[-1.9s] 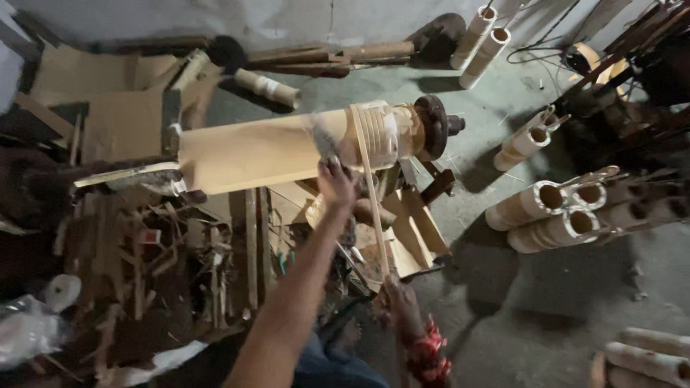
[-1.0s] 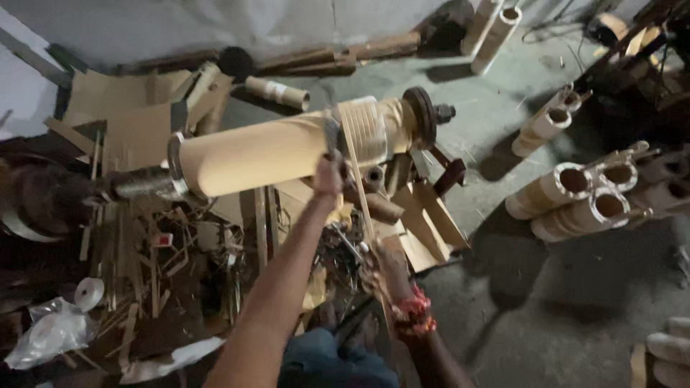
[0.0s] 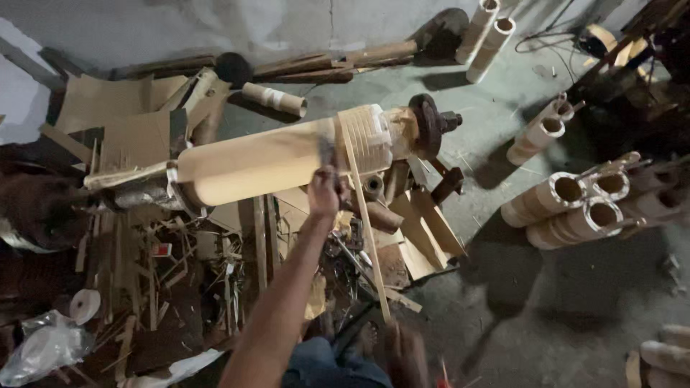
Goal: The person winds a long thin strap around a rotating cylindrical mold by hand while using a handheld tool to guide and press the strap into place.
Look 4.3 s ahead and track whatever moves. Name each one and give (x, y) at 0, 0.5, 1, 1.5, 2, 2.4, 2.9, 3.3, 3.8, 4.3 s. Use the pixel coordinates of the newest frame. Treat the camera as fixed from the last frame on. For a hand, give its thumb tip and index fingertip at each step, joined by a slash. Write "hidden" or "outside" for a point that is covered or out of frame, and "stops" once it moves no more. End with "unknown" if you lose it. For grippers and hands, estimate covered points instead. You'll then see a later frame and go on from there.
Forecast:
flat dark metal bar tool: (327, 154) (335, 148) (319, 158) (335, 149) (317, 148) (324, 157) (318, 164) (313, 155) (330, 148) (304, 156)
left hand: (325, 169)/(332, 171) (335, 179)/(333, 175) (327, 174)/(333, 181) (331, 172)/(337, 183) (325, 173)/(332, 176) (329, 178)/(332, 181) (331, 179)/(334, 178) (337, 180)/(338, 175) (323, 172)/(337, 174) (322, 175)/(335, 182)
right hand: (391, 316)/(388, 334) (377, 267)/(372, 288) (382, 283)/(381, 307) (389, 317)/(381, 342) (372, 302)/(373, 298) (386, 322)/(377, 337) (391, 332)/(390, 346) (381, 298)/(377, 319) (393, 328)/(391, 344) (382, 329)/(382, 343)

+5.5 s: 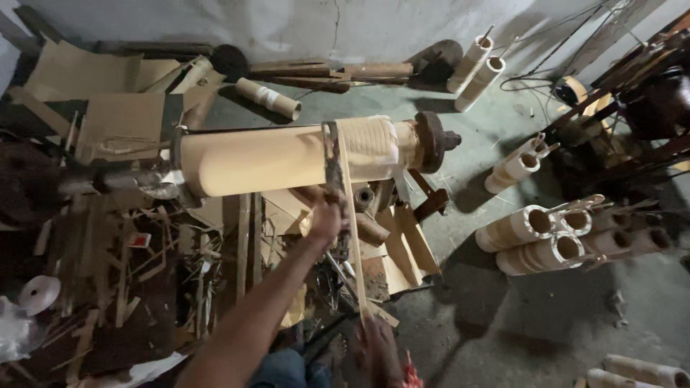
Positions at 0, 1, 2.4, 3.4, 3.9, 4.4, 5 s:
flat dark metal bar tool: (332, 160) (298, 153) (320, 152) (296, 159) (321, 169) (318, 156) (320, 162)
long thin tan strap: (353, 221) (348, 211) (344, 228) (348, 223) (340, 224) (345, 246) (339, 233)
left hand: (334, 188)/(338, 195) (324, 178)/(329, 182) (319, 180)/(326, 186) (317, 177)/(323, 183) (325, 192)/(326, 190) (320, 184)/(325, 189) (318, 189)/(325, 195)
right hand: (368, 312)/(362, 328) (363, 302)/(357, 318) (360, 313)/(355, 330) (366, 320)/(360, 328) (355, 321)/(350, 342) (364, 340)/(359, 347) (347, 304)/(337, 320)

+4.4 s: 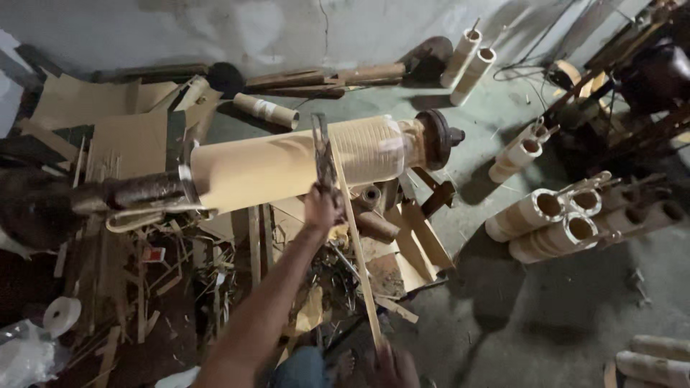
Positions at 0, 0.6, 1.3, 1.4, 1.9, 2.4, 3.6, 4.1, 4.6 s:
flat dark metal bar tool: (322, 153) (324, 158) (313, 160) (298, 171) (317, 162) (313, 161) (300, 167) (314, 165) (324, 171)
long thin tan strap: (356, 239) (348, 226) (337, 233) (340, 232) (339, 247) (338, 230) (345, 244) (339, 232) (347, 242)
left hand: (326, 181)/(332, 185) (325, 185)/(332, 190) (316, 191)/(321, 195) (316, 192)/(320, 191) (317, 192)/(324, 191) (317, 193)/(321, 191) (320, 193)/(326, 200) (315, 188)/(322, 191) (322, 194)/(330, 200)
right hand: (383, 330)/(378, 338) (363, 295)/(354, 311) (363, 332)/(360, 356) (360, 317)/(356, 338) (367, 349)/(362, 366) (360, 315)/(355, 332) (368, 352)/(364, 365) (363, 313)/(357, 335) (368, 343)/(363, 348)

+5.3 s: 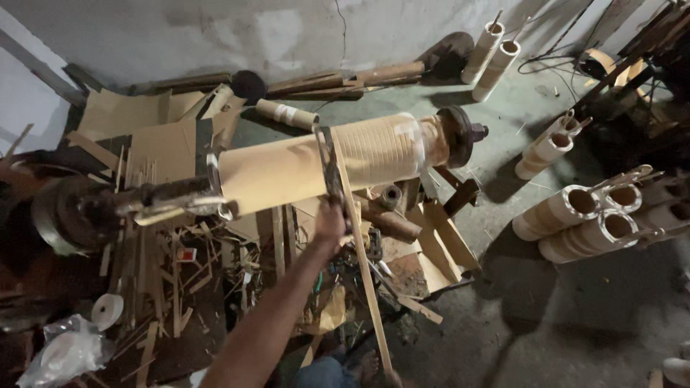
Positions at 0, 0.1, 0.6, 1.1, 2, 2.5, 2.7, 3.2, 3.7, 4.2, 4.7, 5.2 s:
flat dark metal bar tool: (329, 165) (306, 170) (322, 161) (322, 166) (326, 158) (326, 162) (327, 165) (328, 163) (322, 166) (302, 164) (310, 162) (325, 155)
long thin tan strap: (361, 250) (359, 244) (352, 233) (352, 235) (359, 229) (365, 232) (361, 224) (364, 229) (354, 219) (363, 233) (358, 229) (358, 227)
left hand: (332, 186)/(341, 202) (326, 182)/(334, 190) (330, 184)/(337, 192) (327, 187)/(337, 192) (328, 185)/(335, 190) (325, 187)/(334, 192) (330, 187)/(334, 188) (329, 186)/(333, 194) (330, 180)/(332, 184) (322, 184)/(327, 187) (332, 180)/(337, 186) (327, 182)/(331, 184)
right hand: (385, 351)/(382, 368) (386, 346)/(382, 363) (378, 327)/(375, 347) (382, 339)/(378, 359) (387, 313)/(385, 330) (387, 331)/(385, 343) (386, 322)/(385, 331) (386, 309)/(382, 318) (376, 290)/(374, 299) (385, 332)/(384, 344) (382, 311)/(377, 322) (378, 315)/(372, 329)

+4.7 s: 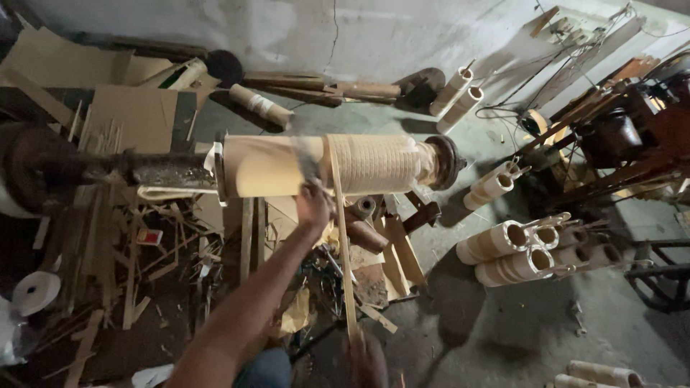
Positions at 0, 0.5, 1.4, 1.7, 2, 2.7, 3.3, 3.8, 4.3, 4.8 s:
flat dark metal bar tool: (306, 162) (323, 158) (314, 163) (315, 165) (290, 159) (290, 157) (310, 170) (293, 161) (280, 152) (299, 169)
long thin tan strap: (343, 237) (342, 235) (331, 231) (340, 248) (339, 238) (338, 234) (337, 241) (339, 245) (334, 216) (336, 230)
left hand: (325, 184)/(329, 191) (321, 185)/(324, 188) (318, 185)/(316, 187) (315, 189)/(316, 195) (322, 188)/(326, 195) (302, 181)/(320, 196) (310, 198)/(313, 203) (301, 183)/(309, 192) (328, 200)/(316, 195) (317, 192)/(318, 193)
right hand: (357, 321)/(349, 332) (351, 325)/(343, 338) (340, 314)/(334, 334) (349, 335)/(342, 346) (348, 332)/(343, 344) (345, 327)/(339, 335) (347, 336)/(340, 348) (347, 354)/(344, 369) (355, 299)/(345, 306) (351, 327)/(344, 340)

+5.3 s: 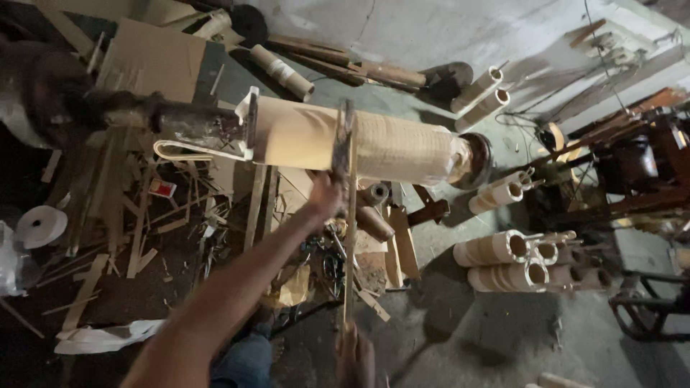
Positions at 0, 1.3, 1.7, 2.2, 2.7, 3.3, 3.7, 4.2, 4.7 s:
flat dark metal bar tool: (342, 143) (320, 136) (335, 153) (336, 147) (337, 142) (336, 143) (299, 127) (331, 138) (328, 140)
long thin tan strap: (351, 221) (345, 202) (345, 214) (346, 212) (351, 218) (345, 221) (344, 199) (340, 203) (338, 214)
left hand: (336, 166)/(340, 167) (325, 157)/(328, 162) (333, 166)/(329, 173) (333, 171)/(332, 175) (318, 153)/(324, 165) (327, 165)/(330, 171) (319, 151)/(325, 162) (321, 164)/(325, 168) (321, 163)/(328, 178)
right hand: (352, 317)/(341, 338) (347, 265)/(335, 280) (347, 283)/(339, 296) (349, 280)/(343, 276) (350, 316)/(339, 327) (342, 308)/(349, 299) (349, 265)/(334, 278) (345, 269)/(336, 283) (339, 303)/(329, 324)

